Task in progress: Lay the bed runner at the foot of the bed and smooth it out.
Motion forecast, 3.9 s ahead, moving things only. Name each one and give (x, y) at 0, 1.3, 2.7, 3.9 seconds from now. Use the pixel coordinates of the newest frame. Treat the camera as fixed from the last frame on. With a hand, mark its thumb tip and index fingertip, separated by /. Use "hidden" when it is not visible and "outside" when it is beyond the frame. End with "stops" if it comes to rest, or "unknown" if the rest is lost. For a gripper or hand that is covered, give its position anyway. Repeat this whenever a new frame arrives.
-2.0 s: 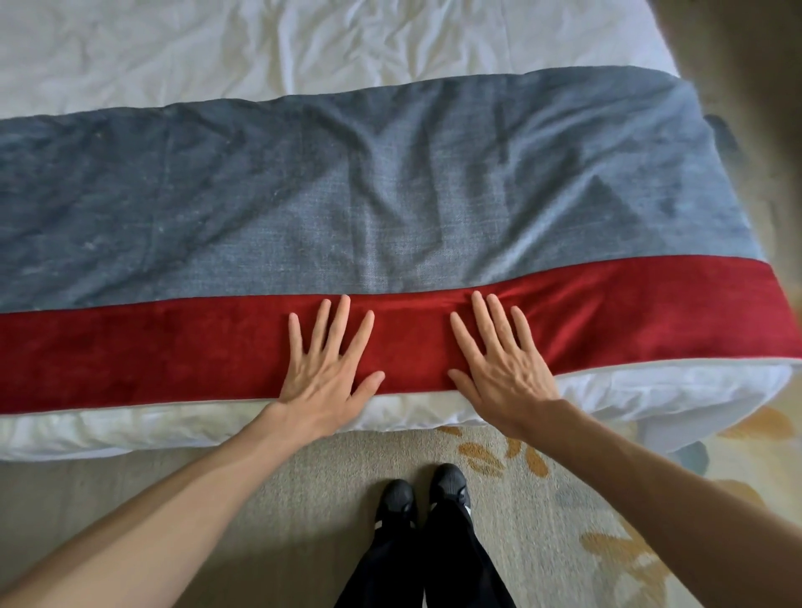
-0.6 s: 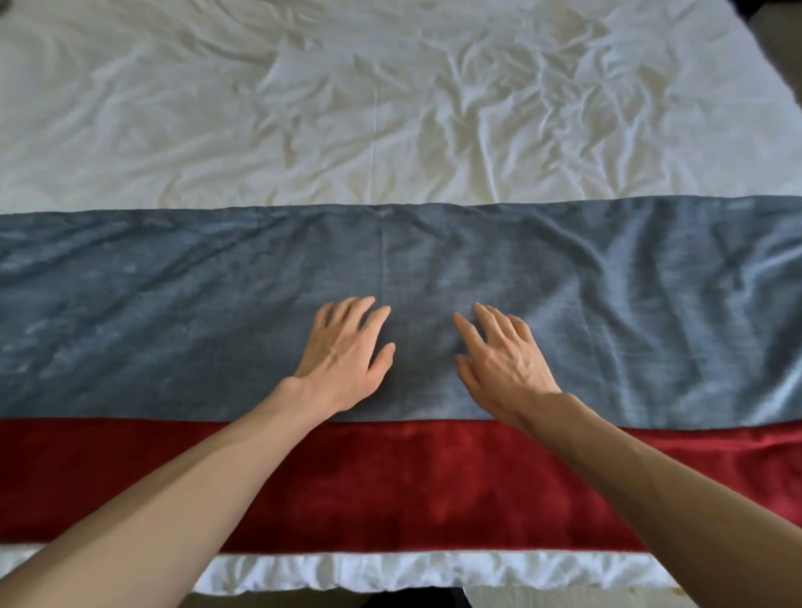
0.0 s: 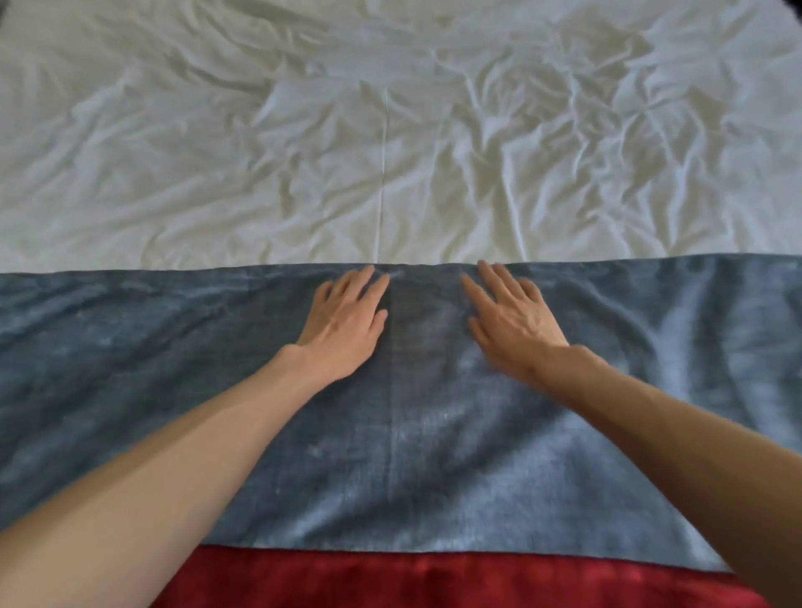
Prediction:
blue-gray bed runner with red stripe: (393, 445) (393, 445) (383, 514) (381, 549)
left hand: (382, 307)/(381, 270) (379, 326)/(378, 278) outside outside
right hand: (472, 314)/(468, 270) (439, 321)/(455, 280) outside outside

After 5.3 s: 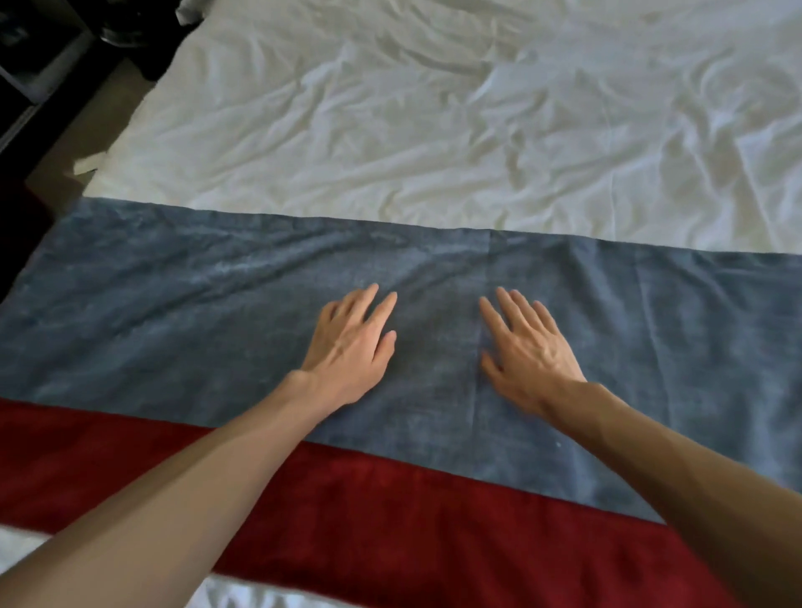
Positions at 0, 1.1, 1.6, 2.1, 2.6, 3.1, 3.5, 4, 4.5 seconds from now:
left hand: (390, 328)/(388, 290) (362, 215)/(361, 222) (363, 217)/(360, 217) (363, 283)/(368, 246) (335, 409)/(341, 367) (294, 563)/(300, 514) (261, 567)/(270, 571) (251, 578)/(271, 510) (122, 479)/(129, 420)
right hand: (482, 348)/(485, 294) (451, 227)/(458, 230) (458, 226)/(460, 227) (415, 303)/(426, 261) (407, 440)/(423, 389) (348, 585)/(365, 537) (386, 606)/outside outside/(347, 576) (201, 516)/(224, 456)

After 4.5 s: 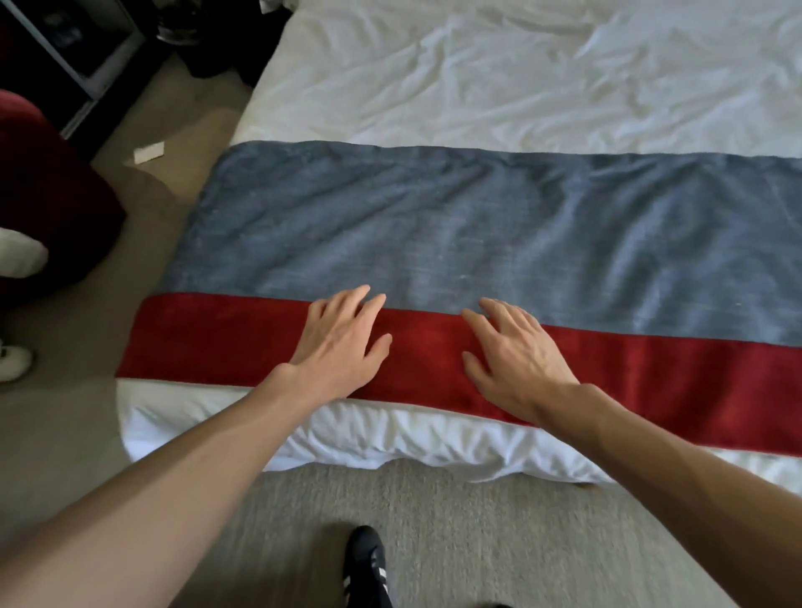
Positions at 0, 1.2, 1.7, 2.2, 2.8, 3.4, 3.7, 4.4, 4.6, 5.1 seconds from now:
blue-gray bed runner with red stripe: (633, 282) (633, 282) (552, 303) (544, 303) (567, 284) (567, 284) (567, 284) (584, 281) (578, 282) (552, 275)
left hand: (388, 334)/(379, 291) (334, 192)/(328, 163) (321, 146)/(325, 153) (323, 144)/(327, 138) (334, 175)/(331, 140) (310, 256)/(312, 227) (290, 322)/(300, 288) (266, 378)/(279, 377) (252, 390)/(268, 389) (251, 368)/(265, 322)
right hand: (469, 355)/(472, 313) (396, 202)/(402, 171) (405, 156)/(396, 143) (404, 146)/(404, 145) (357, 173)/(378, 148) (359, 259)/(372, 227) (344, 322)/(355, 288) (353, 415)/(330, 406) (347, 432)/(323, 420) (304, 391)/(316, 358)

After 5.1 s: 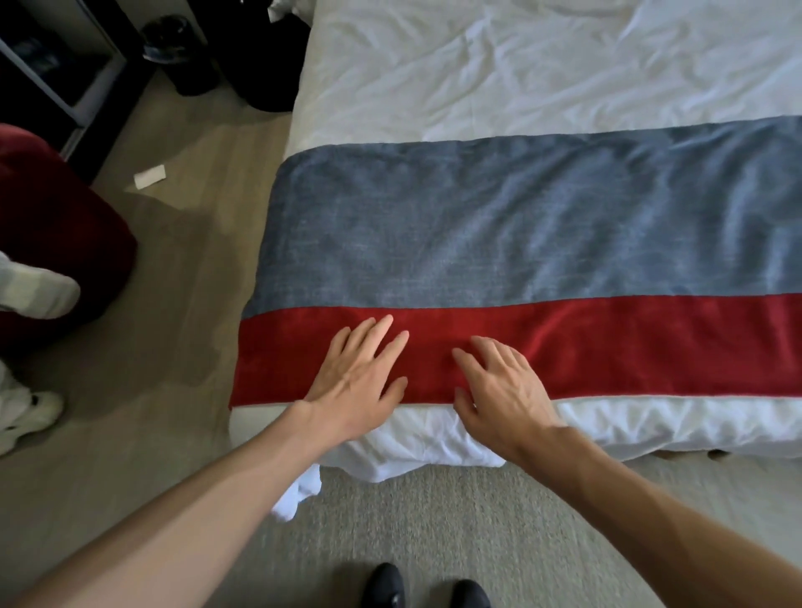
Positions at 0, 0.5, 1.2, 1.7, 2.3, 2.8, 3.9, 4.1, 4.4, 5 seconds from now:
blue-gray bed runner with red stripe: (695, 251) (695, 251) (695, 251) (695, 251) (695, 251) (695, 251) (695, 251) (600, 270) (595, 264) (569, 253)
left hand: (403, 375)/(403, 326) (330, 334)/(333, 294) (373, 271)/(386, 237) (395, 281)/(415, 257) (395, 288)/(419, 261) (377, 289)/(412, 262) (299, 175)/(323, 163) (300, 163)/(318, 154) (311, 155)/(323, 140) (308, 160)/(307, 164)
right hand: (465, 391)/(464, 357) (377, 339)/(387, 300) (386, 303)/(416, 277) (400, 299)/(431, 287) (390, 305)/(424, 294) (371, 309)/(409, 305) (253, 359)/(276, 371) (251, 377)/(264, 402) (255, 395)/(257, 403) (244, 395)/(247, 412)

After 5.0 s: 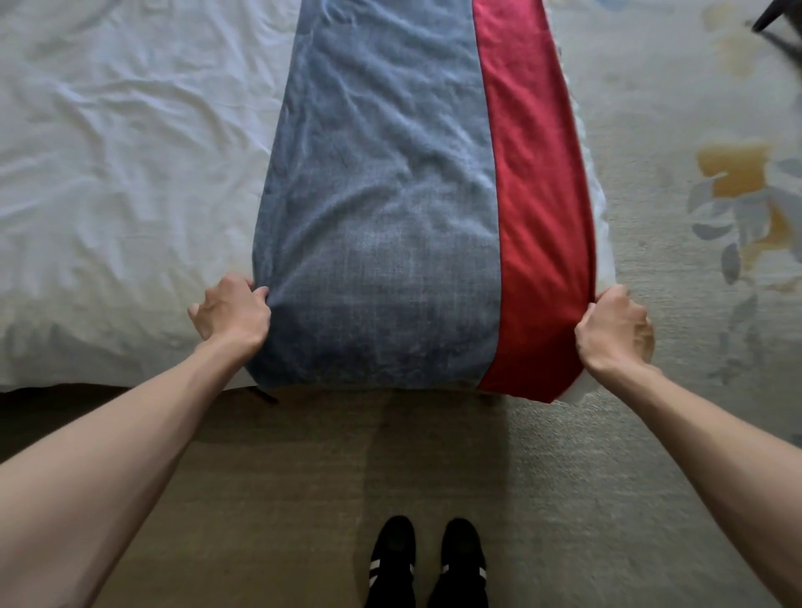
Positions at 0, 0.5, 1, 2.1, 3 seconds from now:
left hand: (260, 282)/(255, 294) (255, 308)/(248, 316) (255, 308)/(247, 308) (251, 344)/(251, 350) (340, 322)/(323, 275)
right hand: (599, 308)/(611, 305) (600, 326)/(609, 325) (588, 322)/(601, 327) (593, 362)/(596, 372) (510, 320)/(522, 269)

